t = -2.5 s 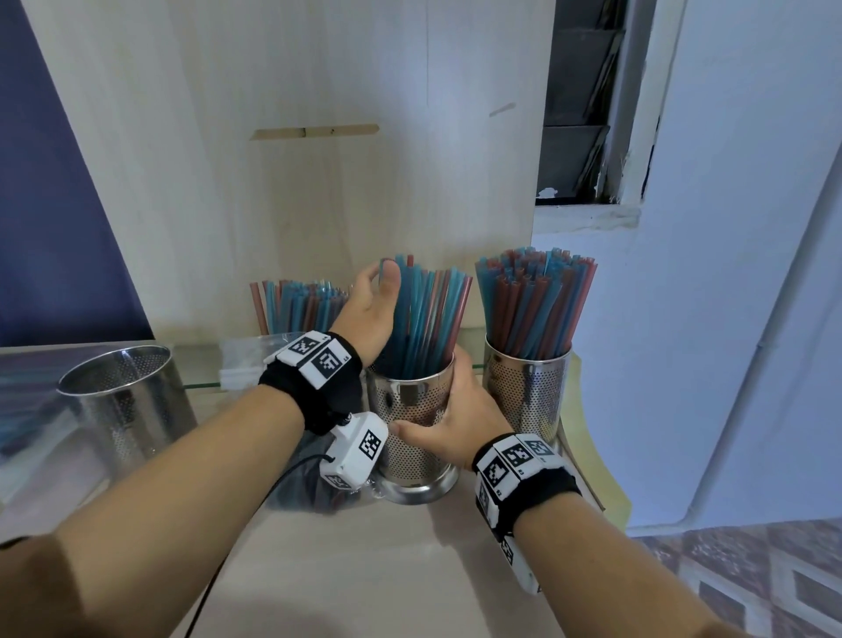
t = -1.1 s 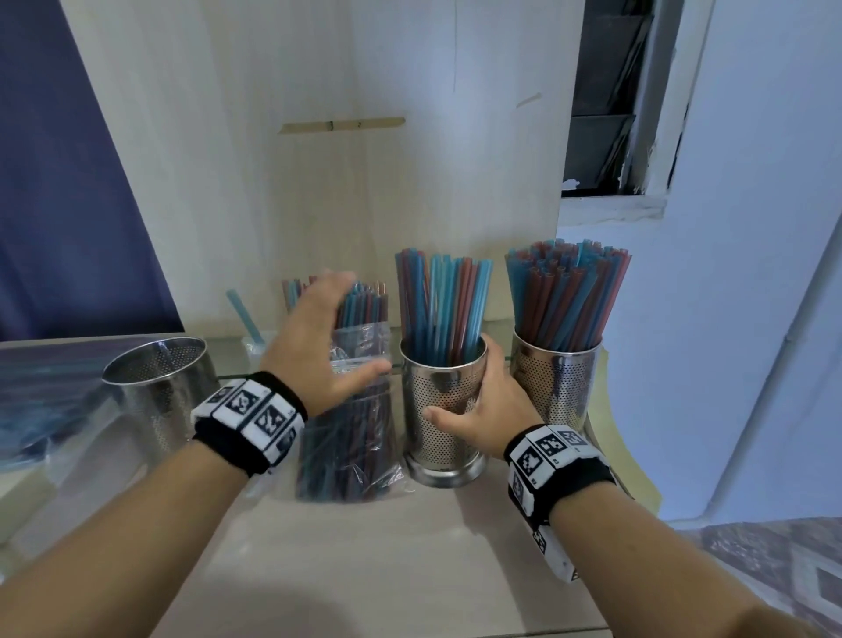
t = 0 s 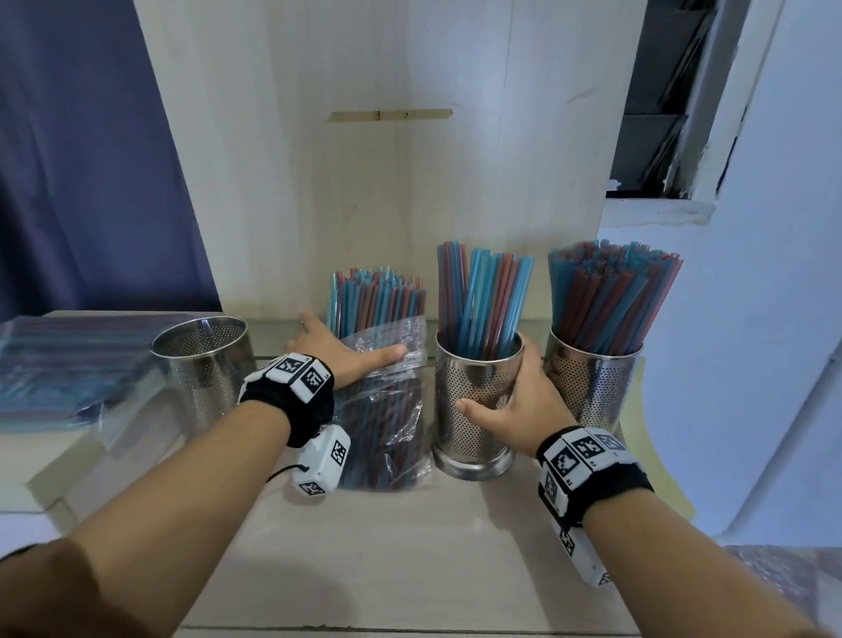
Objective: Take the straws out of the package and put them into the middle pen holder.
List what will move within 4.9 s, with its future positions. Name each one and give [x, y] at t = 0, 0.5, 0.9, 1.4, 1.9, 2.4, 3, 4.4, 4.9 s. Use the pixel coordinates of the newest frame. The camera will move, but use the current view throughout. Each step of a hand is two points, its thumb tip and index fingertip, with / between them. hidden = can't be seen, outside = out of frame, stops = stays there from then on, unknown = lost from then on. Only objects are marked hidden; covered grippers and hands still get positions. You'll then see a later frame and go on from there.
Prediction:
clear plastic bag of straws: [379, 384] [368, 388] [356, 360] [352, 366] [335, 357] [350, 366] [343, 372] stops
left hand: [407, 348]/[308, 310] [389, 384]/[358, 354] [377, 376]/[312, 298] [366, 398]/[321, 299] [362, 380]/[285, 303] [374, 391]/[303, 304] [383, 410]/[312, 300] [385, 407]/[317, 316] [385, 411]/[327, 320]
right hand: [456, 405]/[508, 329] [456, 404]/[508, 330] [457, 404]/[505, 333] [456, 405]/[505, 332] [455, 403]/[513, 317] [424, 366]/[491, 264] [334, 314]/[431, 249] [384, 309]/[382, 321] [379, 308]/[380, 310]

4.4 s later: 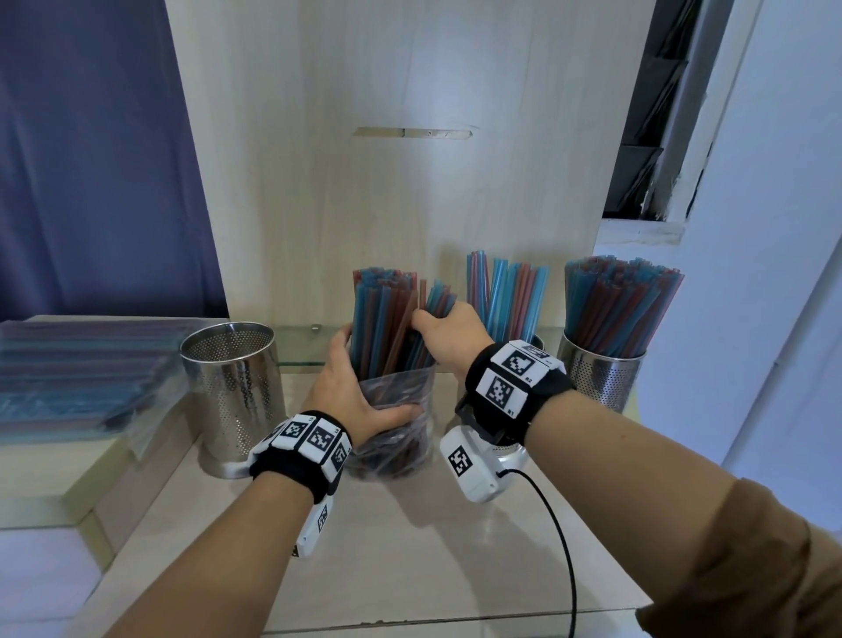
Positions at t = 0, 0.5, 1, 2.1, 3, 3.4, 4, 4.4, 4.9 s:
bunch of mostly blue straws: [432, 322] [434, 323] [441, 313] [460, 269] [491, 410] [487, 409] [571, 211] [518, 292] [506, 296]
left hand: [418, 409]/[347, 322] [419, 413]/[356, 326] [419, 413]/[356, 326] [412, 398]/[361, 331] [399, 385]/[353, 333] stops
right hand: [415, 315]/[413, 327] [412, 315]/[412, 317] [428, 282]/[425, 286] [464, 197]/[461, 207] [463, 340]/[470, 348] [459, 359]/[464, 364] [543, 149]/[555, 157] [493, 260]/[496, 280] [481, 275]/[487, 281]

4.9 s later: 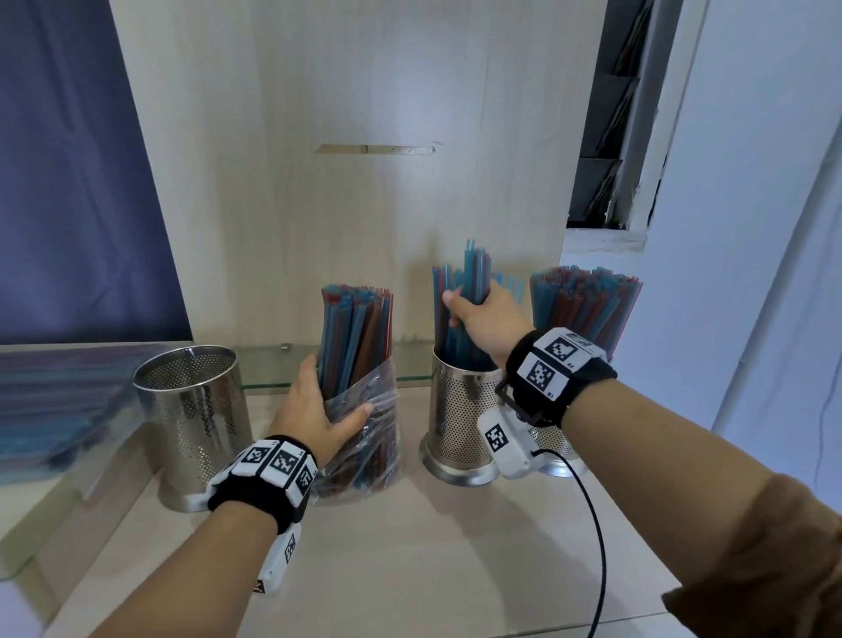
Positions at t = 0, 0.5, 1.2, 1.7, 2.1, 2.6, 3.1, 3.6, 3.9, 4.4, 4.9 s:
clear plastic bag of straws: [358, 391] [359, 391] [358, 390] [358, 389] [360, 390] [363, 393] [370, 388] [375, 386] [385, 386] [394, 381] [397, 382]
left hand: [370, 404]/[323, 351] [370, 406]/[322, 349] [369, 405]/[319, 349] [369, 406]/[317, 349] [368, 406]/[317, 350] [370, 409]/[315, 354] [373, 410]/[324, 369] [364, 361]/[290, 331] [399, 389]/[311, 333] [399, 386]/[329, 346] [370, 344]/[314, 329]
right hand: [448, 289]/[454, 295] [450, 318]/[507, 255] [455, 323]/[475, 297] [453, 372]/[487, 324] [446, 403]/[493, 344] [442, 411]/[493, 341] stops

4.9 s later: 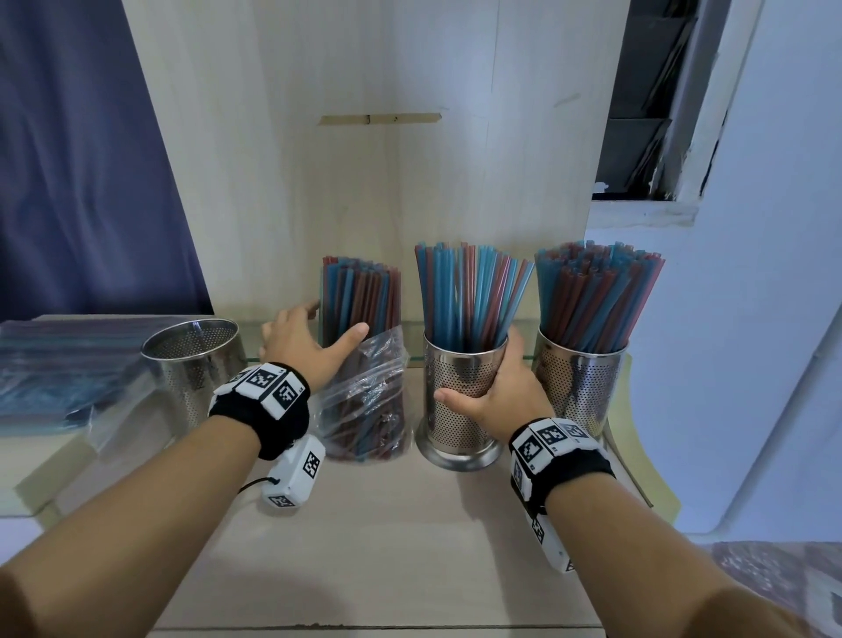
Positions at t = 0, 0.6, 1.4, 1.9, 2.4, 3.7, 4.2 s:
bunch of red and blue straws: hidden hidden [299, 290] [235, 186] [349, 383] [447, 260] [459, 285]
left hand: [364, 322]/[315, 306] [354, 322]/[329, 322] [312, 270]/[302, 270] [246, 143]/[245, 151] [382, 348]/[380, 359] [486, 260]/[427, 219] [485, 290]/[432, 261]

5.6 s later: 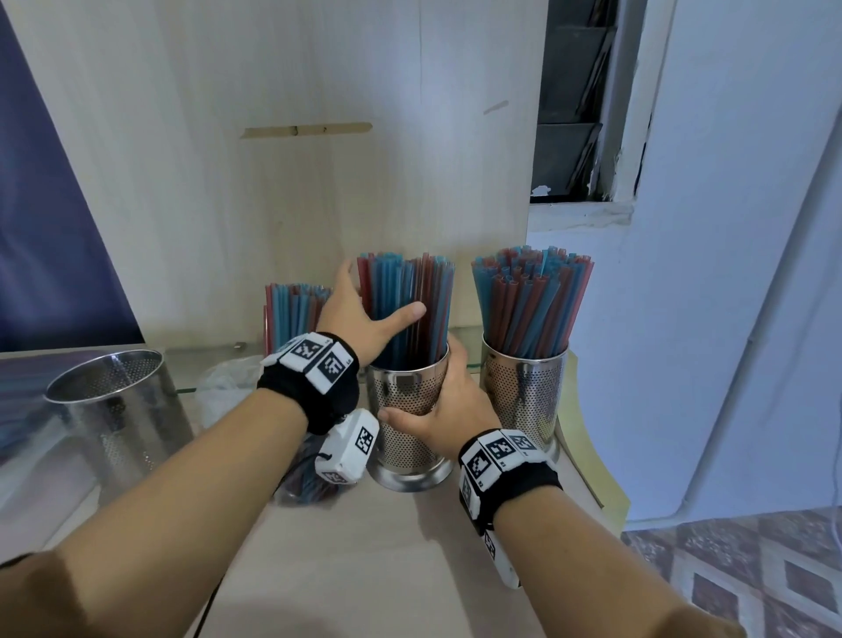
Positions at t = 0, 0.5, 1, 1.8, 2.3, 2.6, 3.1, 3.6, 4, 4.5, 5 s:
clear plastic bag of straws: [297, 389] [297, 389] [297, 389] [296, 382] [281, 384] [279, 382] [285, 384] [293, 389] stops
bunch of red and blue straws: hidden hidden hidden hidden hidden hidden [262, 332] [248, 327] [198, 293] [148, 226] [272, 435]
left hand: [428, 305]/[353, 259] [401, 285]/[326, 240] [402, 283]/[321, 240] [331, 383]/[269, 326] [317, 373]/[249, 314] [312, 352]/[265, 319] [290, 330]/[270, 345] [274, 314]/[241, 318] [207, 243]/[209, 253] [175, 148]/[176, 170] [310, 394]/[305, 410]

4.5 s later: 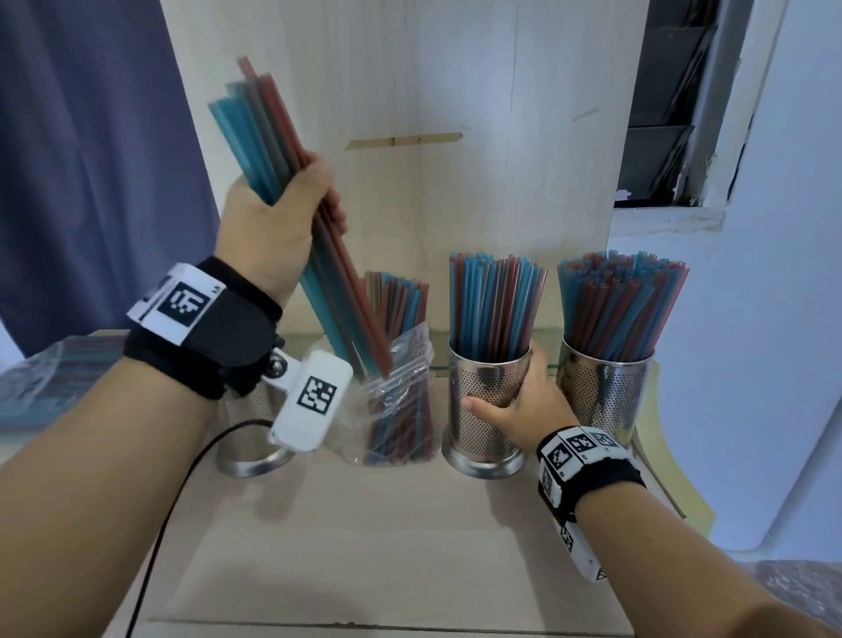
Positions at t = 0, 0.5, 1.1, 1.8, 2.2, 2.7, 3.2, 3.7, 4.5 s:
bunch of red and blue straws: [304, 226] [372, 412] [385, 354] [446, 241] [469, 276] [481, 298] hidden hidden hidden
left hand: [329, 163]/[331, 181] [405, 378]/[400, 392] [410, 323]/[412, 340] [480, 204]/[476, 233] [518, 263]/[456, 252] [521, 324]/[463, 268] [510, 330]/[449, 273] [514, 320]/[437, 244] [423, 353]/[328, 289]

